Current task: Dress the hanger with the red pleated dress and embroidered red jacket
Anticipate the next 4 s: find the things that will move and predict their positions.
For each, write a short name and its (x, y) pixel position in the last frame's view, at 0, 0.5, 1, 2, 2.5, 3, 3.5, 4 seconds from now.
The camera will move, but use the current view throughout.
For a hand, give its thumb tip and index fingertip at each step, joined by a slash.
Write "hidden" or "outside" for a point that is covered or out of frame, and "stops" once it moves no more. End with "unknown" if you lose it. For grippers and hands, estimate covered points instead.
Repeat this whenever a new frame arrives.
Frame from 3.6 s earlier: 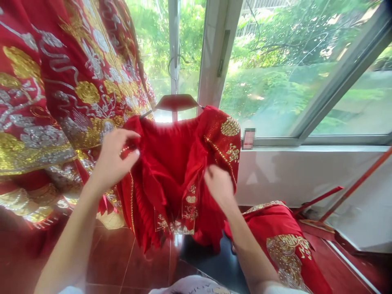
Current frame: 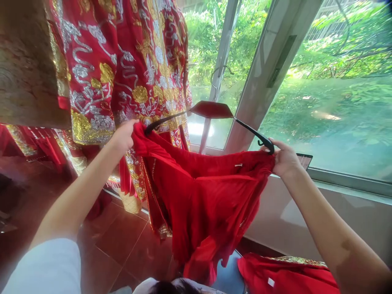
red pleated dress with gold embroidery: (202, 200) (204, 194) (207, 193) (208, 187) (201, 182) (209, 180) (206, 185) (207, 168)
dark clothes hanger: (211, 109) (214, 110) (212, 107) (206, 107) (209, 109) (210, 109) (227, 111) (204, 107)
left hand: (139, 121)/(138, 121) (184, 121)/(176, 127) (253, 118)/(248, 118) (233, 128)/(244, 107) (155, 140)/(159, 140) (179, 75)/(192, 89) (232, 104)/(227, 110) (239, 107)/(234, 114)
right hand: (265, 137)/(269, 147) (273, 135)/(274, 145) (286, 129)/(282, 145) (229, 145)/(236, 138) (211, 112)/(222, 114) (213, 111)/(223, 115) (230, 110)/(241, 105) (272, 94)/(274, 89)

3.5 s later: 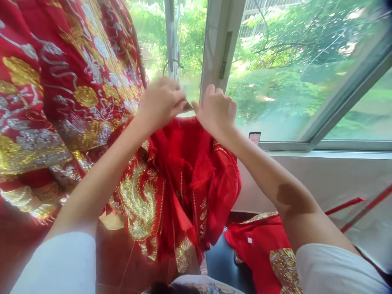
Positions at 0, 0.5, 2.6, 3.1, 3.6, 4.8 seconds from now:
red pleated dress with gold embroidery: (181, 184) (181, 165) (181, 169) (182, 172) (184, 176) (178, 171)
dark clothes hanger: (187, 107) (166, 105) (174, 106) stops
left hand: (187, 101)/(185, 106) (197, 102)/(194, 109) (146, 117)/(150, 122) (141, 116)/(133, 127) (123, 133)/(118, 146) (134, 107)/(124, 125)
right hand: (188, 106)/(197, 100) (220, 87)/(220, 83) (194, 105)/(201, 119) (204, 112)/(215, 127) (181, 103)/(188, 111) (214, 103)/(221, 116)

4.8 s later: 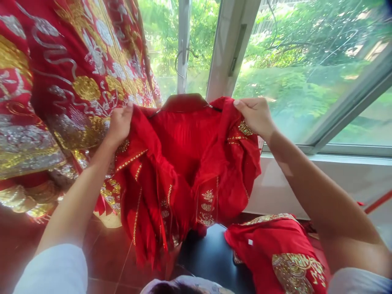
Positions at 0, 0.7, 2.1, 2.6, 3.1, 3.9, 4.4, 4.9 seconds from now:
red pleated dress with gold embroidery: (187, 176) (187, 174) (174, 168) (179, 165) (179, 168) (178, 174) (175, 173) (179, 164)
left hand: (140, 103)/(128, 122) (142, 110)/(146, 119) (156, 190)/(149, 196) (171, 206)/(171, 208) (171, 213)/(173, 213) (172, 213)/(175, 214) (176, 211)/(173, 210) (173, 215)/(176, 218)
right hand: (229, 102)/(236, 117) (226, 106)/(228, 117) (182, 181)/(188, 194) (197, 195)/(203, 198) (249, 171)/(259, 162) (232, 115)/(235, 130) (261, 141)/(251, 148) (175, 211)/(174, 212)

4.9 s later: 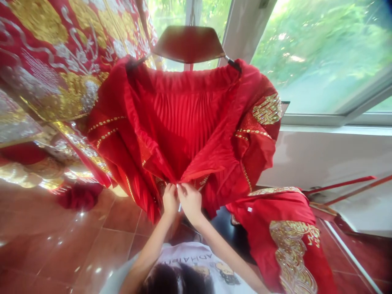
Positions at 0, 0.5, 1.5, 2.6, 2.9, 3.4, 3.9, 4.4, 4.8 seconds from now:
red pleated dress with gold embroidery: (183, 139) (188, 137) (180, 138) (181, 140) (181, 139) (189, 144) (192, 148) stops
left hand: (177, 189)/(180, 191) (181, 194)/(186, 194) (173, 176)/(174, 178) (173, 178)/(174, 181) (174, 155)/(171, 153) (144, 104)/(142, 87) (137, 97)/(138, 85) (139, 54)/(138, 69) (172, 142)/(166, 140)
right hand: (180, 186)/(178, 186) (180, 188)/(181, 195) (178, 170)/(174, 178) (179, 154)/(174, 167) (194, 148)/(192, 136) (176, 171)/(175, 180) (264, 92)/(282, 60) (281, 61)/(266, 70) (205, 138)/(205, 140)

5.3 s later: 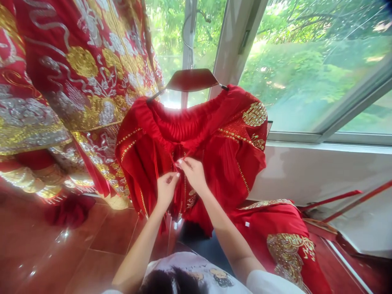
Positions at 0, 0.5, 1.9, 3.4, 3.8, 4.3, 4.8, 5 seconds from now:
red pleated dress with gold embroidery: (190, 151) (192, 152) (191, 147) (189, 164) (191, 162) (196, 162) (192, 163) (186, 169)
left hand: (179, 175)/(181, 177) (172, 171)/(178, 170) (172, 183)/(170, 183) (133, 111)/(131, 116) (137, 112)/(135, 99) (136, 101)/(141, 104) (139, 108)/(134, 103) (176, 141)/(170, 140)
right hand: (178, 161)/(178, 166) (179, 168)/(178, 171) (182, 171)/(183, 178) (218, 126)/(212, 126) (242, 107)/(242, 95) (256, 87)/(274, 104) (256, 89)/(254, 98) (233, 120)/(232, 119)

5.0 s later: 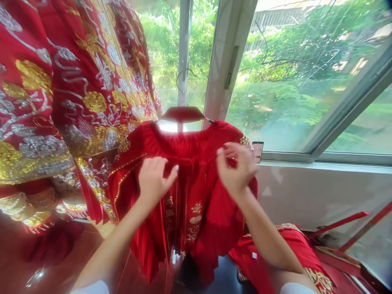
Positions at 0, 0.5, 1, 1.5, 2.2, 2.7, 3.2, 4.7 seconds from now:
left hand: (173, 164)/(168, 163) (176, 161)/(173, 161) (156, 146)/(146, 147) (164, 134)/(163, 138) (180, 152)/(181, 155) (179, 154)/(180, 156) (166, 152)/(166, 154) (168, 152)/(164, 153)
right hand: (224, 147)/(223, 147) (196, 160)/(195, 157) (214, 154)/(214, 149) (186, 143)/(194, 113) (185, 146)/(183, 121) (184, 148)/(182, 125) (188, 158)/(188, 131) (206, 146)/(206, 138)

